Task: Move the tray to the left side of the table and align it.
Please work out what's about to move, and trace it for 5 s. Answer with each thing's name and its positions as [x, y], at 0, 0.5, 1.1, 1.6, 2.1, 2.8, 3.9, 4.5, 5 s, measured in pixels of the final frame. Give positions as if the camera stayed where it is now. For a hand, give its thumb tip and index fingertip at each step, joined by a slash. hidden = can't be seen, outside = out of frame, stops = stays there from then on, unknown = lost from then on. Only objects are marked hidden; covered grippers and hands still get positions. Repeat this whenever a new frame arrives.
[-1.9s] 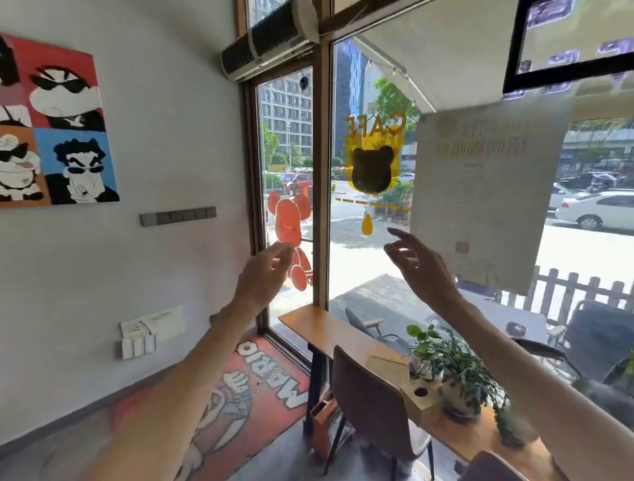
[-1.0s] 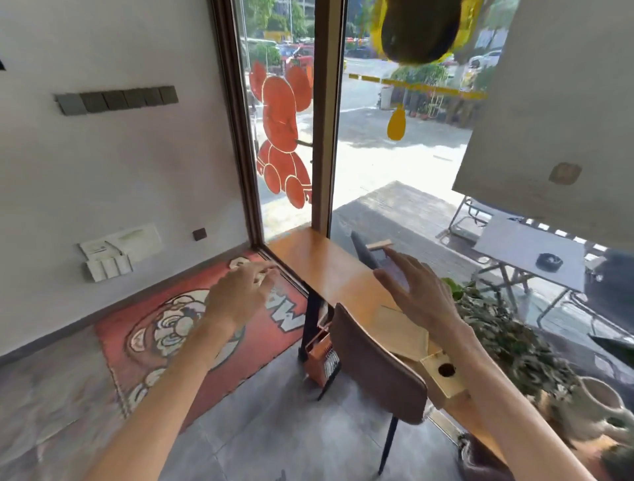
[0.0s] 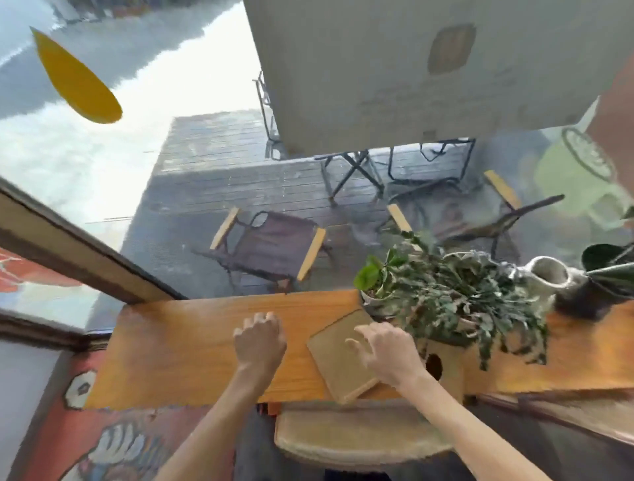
square wooden tray: [345, 355] [345, 355] [346, 353] [301, 348] [200, 369] [180, 336] stops
left hand: [279, 318]/[273, 323] [318, 356]/[300, 342] [331, 362]/[310, 357] [274, 347]/[262, 332] [157, 380]/[154, 358] [152, 337]/[147, 321] [150, 339]/[146, 323] [151, 337]/[147, 321] [159, 371]/[154, 343]
right hand: [350, 340]/[359, 329] [358, 342]/[383, 321] [368, 341]/[388, 323] [325, 346]/[346, 329] [224, 355]/[246, 337] [202, 328]/[218, 316] [204, 329]/[214, 318] [206, 328]/[216, 317] [182, 367]/[206, 337]

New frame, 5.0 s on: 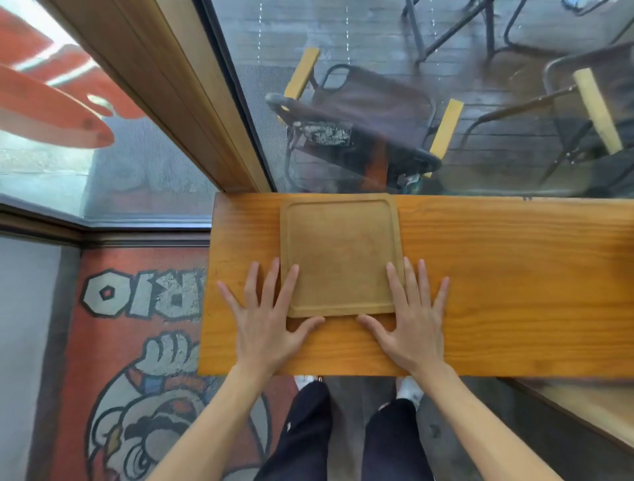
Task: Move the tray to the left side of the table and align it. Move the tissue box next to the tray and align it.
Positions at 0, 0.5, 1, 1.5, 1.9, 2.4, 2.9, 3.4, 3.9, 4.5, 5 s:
wooden tissue box with oval hole: outside outside outside outside outside outside outside outside outside outside [432, 301]
left hand: [322, 320]/[293, 268] [316, 315]/[286, 270] [311, 312]/[286, 270] [314, 314]/[291, 270] [316, 316]/[293, 271] [315, 315]/[293, 270] [266, 345]/[272, 294] [565, 291]/[546, 287] outside outside [481, 340]/[434, 312]
right hand: [360, 313]/[393, 265] [360, 315]/[391, 267] [361, 314]/[390, 269] [364, 311]/[392, 268] [363, 314]/[388, 270] [363, 316]/[392, 267] [408, 317]/[404, 311] outside outside outside [522, 348]/[499, 282]

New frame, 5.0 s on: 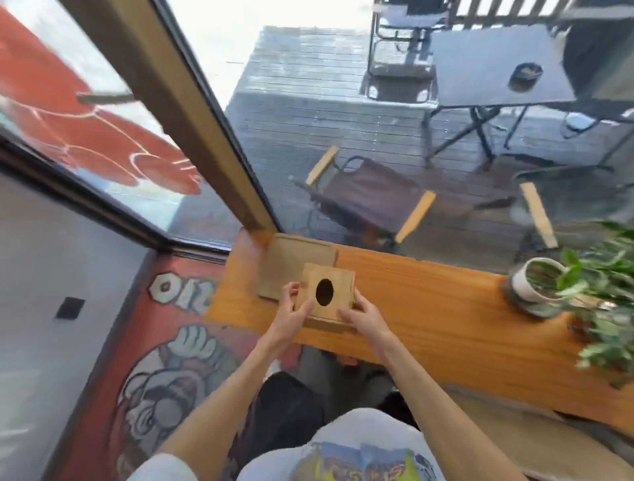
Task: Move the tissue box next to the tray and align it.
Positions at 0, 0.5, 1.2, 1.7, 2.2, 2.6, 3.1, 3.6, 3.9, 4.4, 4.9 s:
wooden tissue box with oval hole: [326, 296] [228, 284] [232, 302] [234, 302] [234, 301] [233, 301] [229, 299] [227, 298] [225, 297] [224, 297] [217, 295]
left hand: [314, 298]/[303, 286] [204, 278]/[202, 268] [205, 290]/[205, 284] [205, 289]/[209, 282] [206, 287]/[212, 280] [206, 291]/[212, 284] [206, 290]/[212, 285] [206, 291]/[211, 283] [205, 292]/[210, 282] [205, 291]/[209, 282] [210, 297]/[206, 270]
right hand: [337, 309]/[349, 286] [222, 292]/[242, 272] [225, 306]/[250, 294] [238, 308]/[235, 315] [238, 312]/[239, 316] [238, 315]/[240, 313] [239, 291]/[265, 306] [216, 298]/[253, 294] [217, 299]/[253, 295] [218, 300]/[253, 296] [219, 308]/[239, 281]

